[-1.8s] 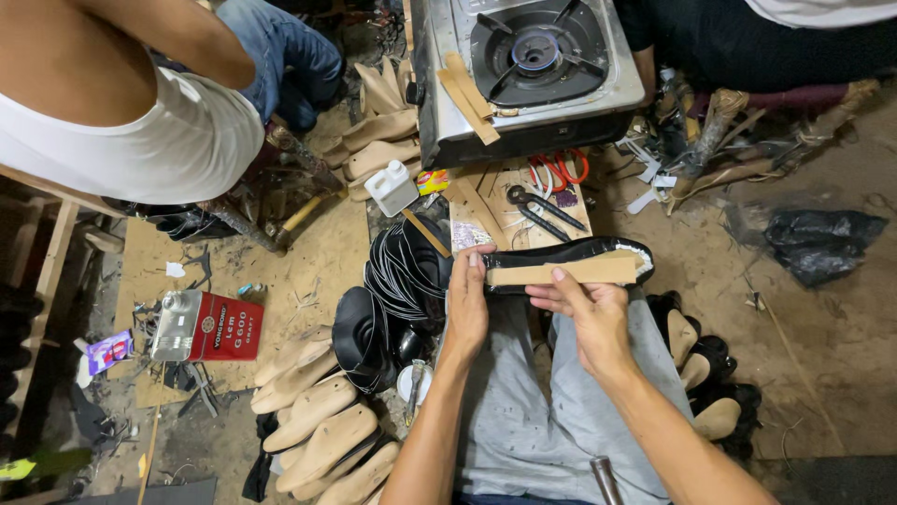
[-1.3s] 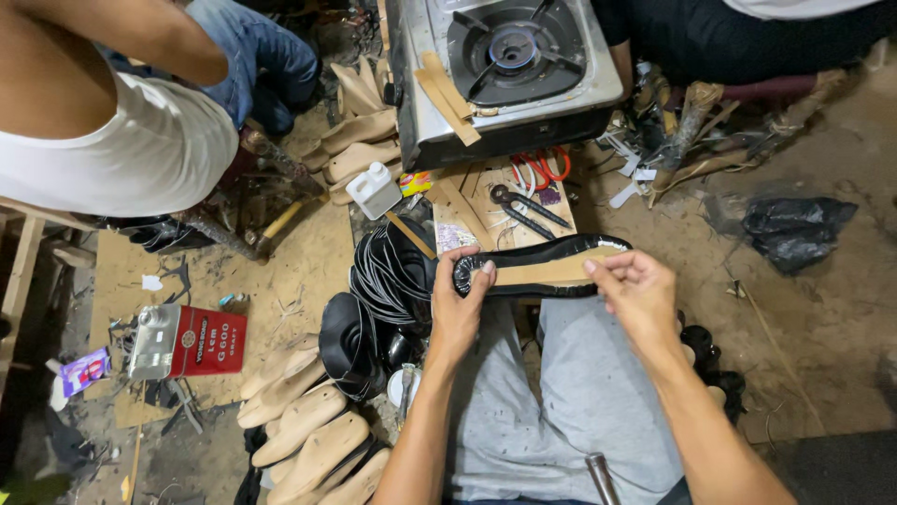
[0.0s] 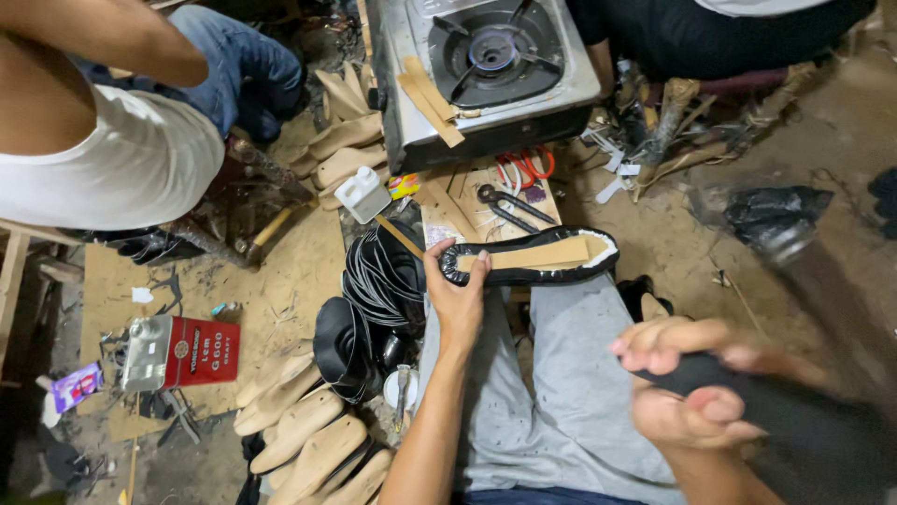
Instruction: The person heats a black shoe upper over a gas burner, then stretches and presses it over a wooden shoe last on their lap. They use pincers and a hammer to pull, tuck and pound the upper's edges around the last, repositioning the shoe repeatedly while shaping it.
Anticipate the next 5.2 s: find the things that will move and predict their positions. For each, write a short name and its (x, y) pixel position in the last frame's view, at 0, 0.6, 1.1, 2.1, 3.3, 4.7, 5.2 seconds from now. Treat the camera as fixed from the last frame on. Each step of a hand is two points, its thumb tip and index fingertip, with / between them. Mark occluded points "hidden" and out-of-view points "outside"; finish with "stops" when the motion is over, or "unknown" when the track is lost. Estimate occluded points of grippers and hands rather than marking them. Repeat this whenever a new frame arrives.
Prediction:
tan cardboard strip: (526, 255) (521, 258) (517, 258) (521, 256) (534, 264) (538, 258) (482, 261)
metal hammer with black handle: (764, 400) (598, 292) (681, 308) (638, 316) (526, 296) (673, 305) (655, 273)
left hand: (484, 256)/(455, 244) (477, 257)/(450, 243) (474, 254)/(446, 241) (475, 255)/(450, 241) (435, 256)/(449, 248) (472, 257)/(463, 246) (557, 264)/(590, 231)
right hand: (733, 420)/(711, 363) (574, 317)/(584, 330) (637, 294)/(624, 311) (584, 305)/(592, 302) (510, 331)/(524, 327) (630, 309)/(635, 316) (631, 293)/(630, 311)

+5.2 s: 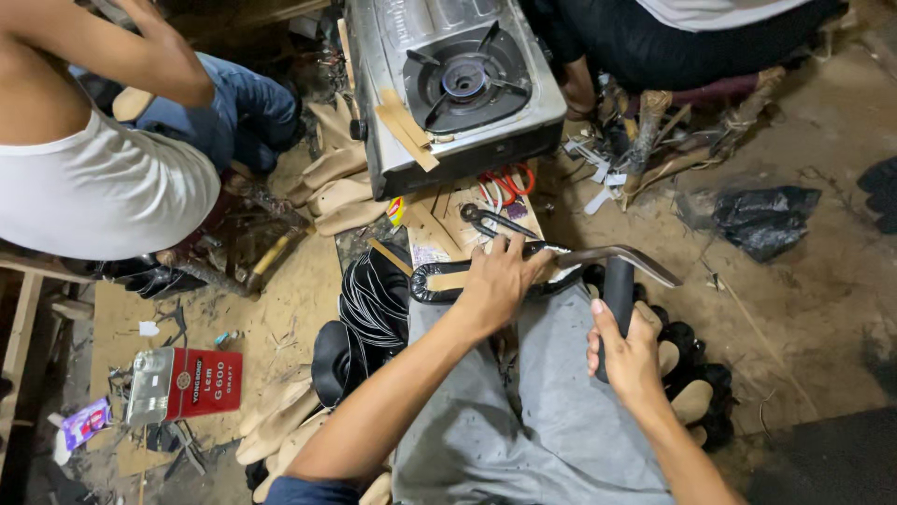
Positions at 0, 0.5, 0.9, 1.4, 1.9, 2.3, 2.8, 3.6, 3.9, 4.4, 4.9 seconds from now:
black shoe on a wooden last: (498, 275) (516, 265) (513, 275) (571, 269) (539, 248) (471, 24) (429, 18) (435, 93) (479, 274) (500, 294) (504, 292)
tan cardboard strip: (451, 281) (548, 256) (530, 273) (523, 264) (515, 255) hidden hidden hidden hidden (510, 296) (511, 293)
metal hammer with black handle: (619, 283) (628, 279) (630, 342) (573, 475) (573, 475) hidden hidden hidden hidden (603, 461) (598, 320)
left hand: (523, 280)/(551, 246) (541, 301)/(540, 250) (519, 313)/(538, 239) (574, 307)/(517, 258) (467, 264)/(467, 247) (461, 315)/(448, 281) (451, 303)/(439, 276) (441, 277)/(430, 260) (465, 254)/(460, 229) (492, 327)/(473, 279) (499, 331)/(478, 279)
right hand: (595, 305)/(596, 322) (604, 297)/(603, 312) (622, 372)/(621, 364) (590, 397)/(610, 330) (591, 297)/(545, 281) (472, 31)/(479, 36) (425, 14)/(443, 11) (460, 112)/(454, 102) (532, 372)/(537, 332) (620, 477)/(617, 447) (569, 342)/(577, 339)

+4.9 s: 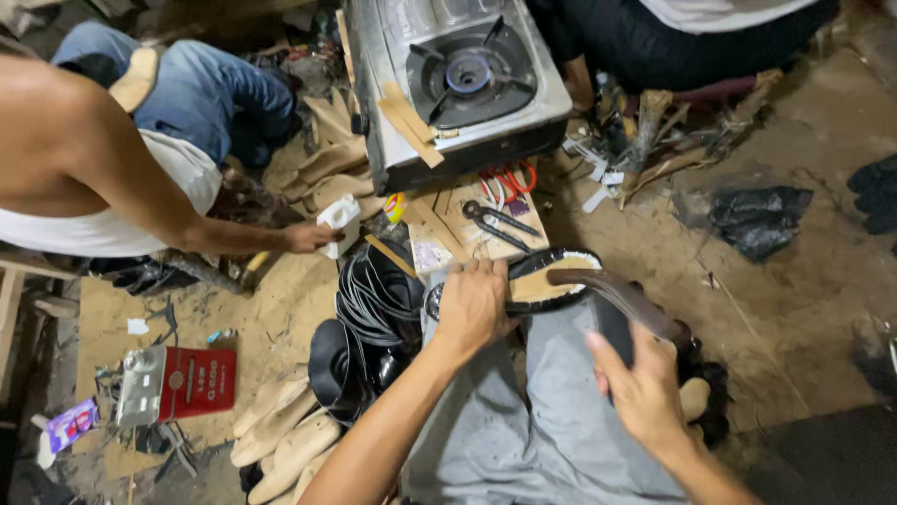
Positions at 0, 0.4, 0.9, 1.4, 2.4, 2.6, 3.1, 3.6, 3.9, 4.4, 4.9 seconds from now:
black shoe on a wooden last: (519, 285) (523, 284) (522, 280) (517, 282) (654, 324) (730, 331) (632, 319) (648, 319) (648, 319) hidden hidden
tan cardboard strip: (527, 286) (533, 284) (529, 282) (529, 281) (618, 310) (696, 321) hidden hidden hidden hidden hidden
metal hammer with black handle: (614, 311) (704, 321) (612, 306) (620, 299) (611, 497) stops
left hand: (515, 323)/(495, 272) (516, 321)/(500, 275) (514, 318)/(499, 273) (513, 314)/(497, 274) (642, 365)/(631, 304) (566, 306)/(559, 271) (503, 311)/(499, 283) (495, 312)/(490, 283) (501, 317)/(496, 289) (515, 346)/(506, 305) (489, 339)/(481, 303)
right hand: (588, 333)/(595, 330) (645, 312)/(637, 329) (593, 332)/(598, 330) (605, 322)/(617, 312) (661, 397)/(669, 364) (748, 366)/(716, 349) (636, 310)/(632, 309) (618, 381)/(608, 364) (644, 406)/(633, 392) (545, 298)/(536, 288) (493, 332)/(482, 307)

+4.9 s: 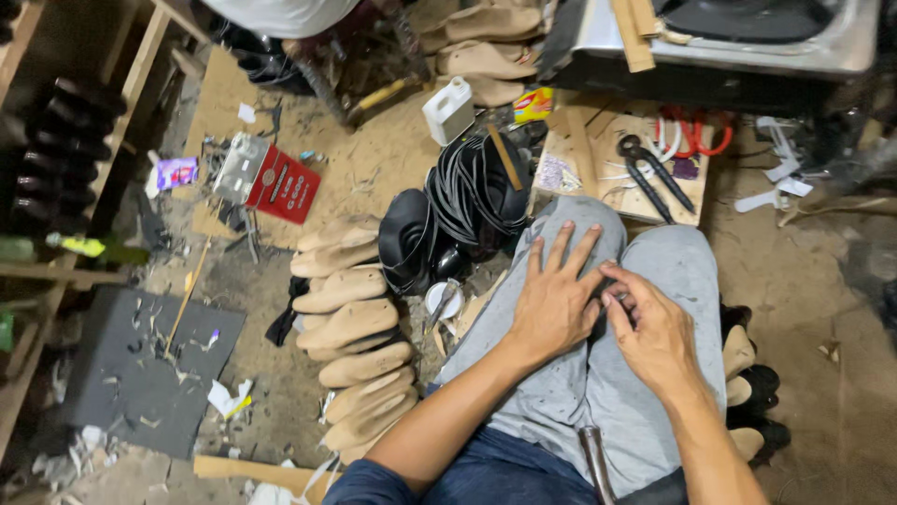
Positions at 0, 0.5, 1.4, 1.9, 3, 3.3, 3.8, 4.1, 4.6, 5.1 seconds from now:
wooden shoe last: (371, 418) (371, 418) (371, 418) (349, 440) (592, 256) (598, 378) (589, 423) (591, 431) (631, 391) (638, 271)
left hand: (597, 304)/(611, 261) (529, 314)/(531, 265) (342, 465)/(345, 465) (338, 397)/(342, 399) (534, 291)/(529, 223) (617, 354)/(671, 306) (605, 399)/(654, 365) (604, 403)/(652, 373) (579, 333)/(600, 294) (497, 280)/(505, 270)
right hand: (607, 298)/(610, 266) (549, 287)/(547, 259) (566, 272)/(569, 262) (567, 276)/(568, 271) (571, 399)/(632, 291) (644, 464)/(679, 364) (630, 377)/(619, 341) (634, 384)/(627, 354) (713, 335)/(718, 332) (735, 277)/(717, 284)

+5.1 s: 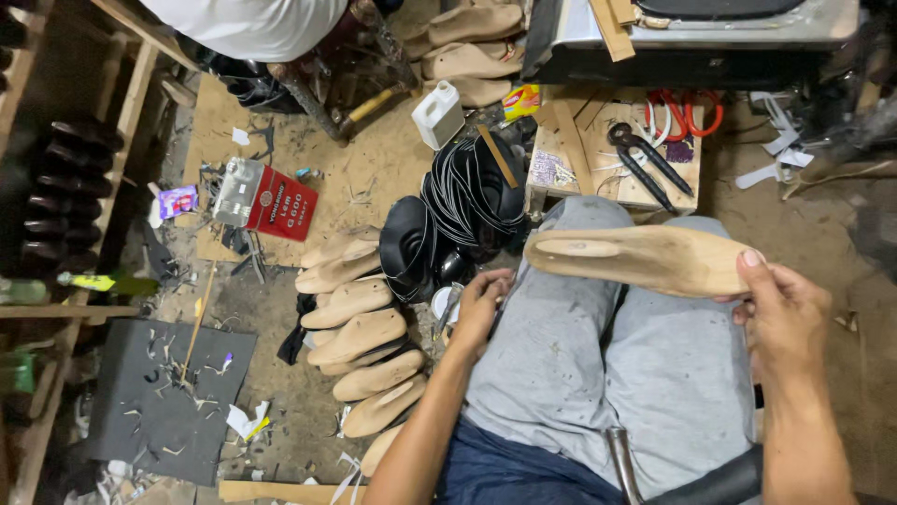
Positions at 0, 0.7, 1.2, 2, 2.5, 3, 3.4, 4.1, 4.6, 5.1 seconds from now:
wooden shoe last: (645, 261) (676, 158) outside outside outside outside (700, 134) (672, 272) (642, 252) (624, 240)
left hand: (502, 282)/(510, 272) (526, 165)/(538, 167) outside outside outside outside (557, 134)/(559, 126) (717, 320)/(771, 232) (731, 313)/(763, 222) (509, 253)/(507, 235)
right hand: (746, 260)/(728, 268) (740, 238)/(722, 224) (673, 261)/(684, 240) (693, 272)/(695, 263) (678, 273)/(678, 265) (669, 279)/(668, 272) (823, 266)/(779, 233) (705, 307)/(713, 285) (737, 282)/(732, 268) (730, 268)/(727, 268)

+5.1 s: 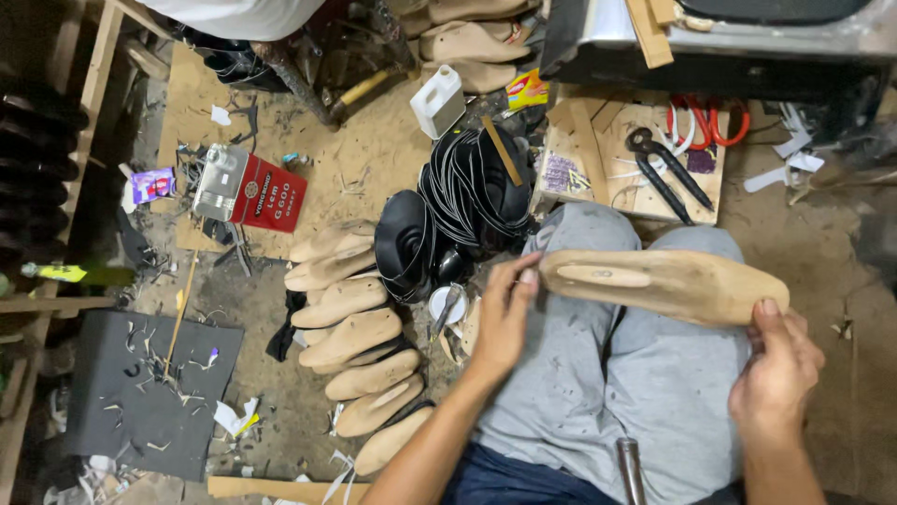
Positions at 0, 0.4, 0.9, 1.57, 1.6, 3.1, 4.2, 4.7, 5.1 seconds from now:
black shoe upper: (491, 182) (491, 182) (491, 165) (450, 136) (450, 134) (807, 125) outside outside outside
left hand: (528, 285)/(524, 262) (452, 255)/(438, 233) (475, 157)/(468, 157) (431, 181)/(400, 164) (431, 183)/(398, 165) (595, 326)/(513, 237) outside outside outside
right hand: (763, 308)/(758, 307) (800, 307)/(798, 288) (788, 290)/(791, 275) (836, 322)/(856, 304) (840, 331)/(866, 314) (740, 296)/(753, 274) (684, 357)/(681, 341) (692, 357)/(686, 343) (689, 365)/(684, 348)

